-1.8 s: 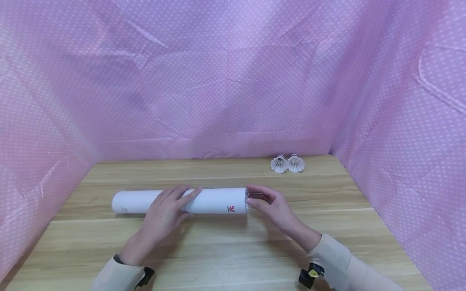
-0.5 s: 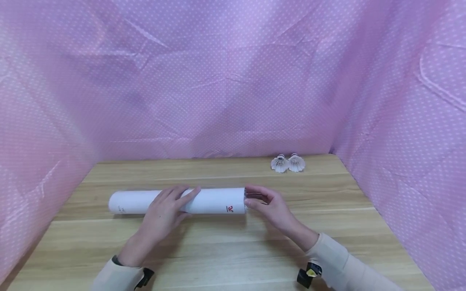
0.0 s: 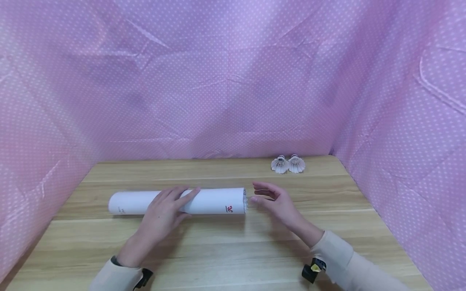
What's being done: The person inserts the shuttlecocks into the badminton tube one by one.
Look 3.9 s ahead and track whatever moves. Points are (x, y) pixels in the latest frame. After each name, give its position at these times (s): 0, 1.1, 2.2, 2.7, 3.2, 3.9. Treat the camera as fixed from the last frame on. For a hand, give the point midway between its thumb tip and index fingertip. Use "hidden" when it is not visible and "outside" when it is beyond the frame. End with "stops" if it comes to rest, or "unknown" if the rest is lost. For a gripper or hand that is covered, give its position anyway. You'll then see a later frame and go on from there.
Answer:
white feather shuttlecock: (296, 165) (296, 165) (298, 161) (307, 161) (312, 165) (312, 171)
right hand: (252, 192) (293, 166) (298, 161) (308, 161) (317, 162) (321, 168)

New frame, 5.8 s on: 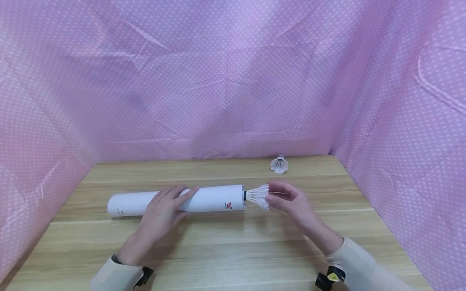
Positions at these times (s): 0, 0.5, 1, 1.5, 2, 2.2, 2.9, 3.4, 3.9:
white feather shuttlecock: (256, 196) (250, 196) (248, 196) (247, 196) (247, 197) (248, 197) (249, 197) (246, 195) (245, 194)
right hand: (267, 194) (254, 192) (247, 193) (248, 192) (245, 194) stops

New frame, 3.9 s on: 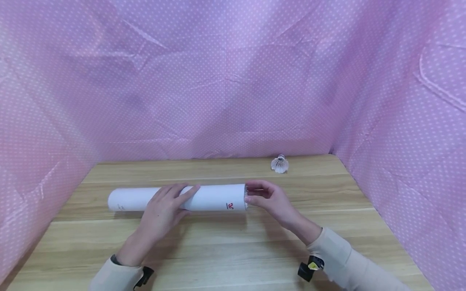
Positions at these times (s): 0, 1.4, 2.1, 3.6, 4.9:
white feather shuttlecock: (280, 164) (279, 164) (279, 161) (280, 160) (271, 176)
right hand: (244, 193) (276, 164) (277, 161) (280, 162) (278, 176)

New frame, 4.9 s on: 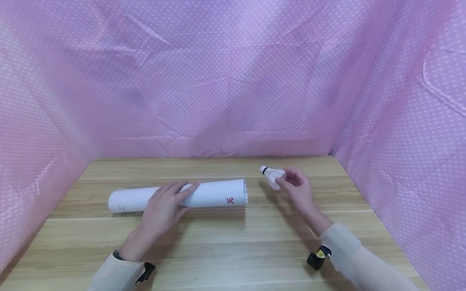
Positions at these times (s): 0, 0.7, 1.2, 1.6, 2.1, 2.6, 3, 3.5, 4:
white feather shuttlecock: (273, 176) (274, 192) (266, 197) (258, 200) (255, 199) (254, 198) (254, 199) (253, 197) (253, 194)
right hand: (280, 176) (285, 193) (275, 197) (263, 198) (257, 196) (252, 196) (253, 196) (251, 197) (252, 193)

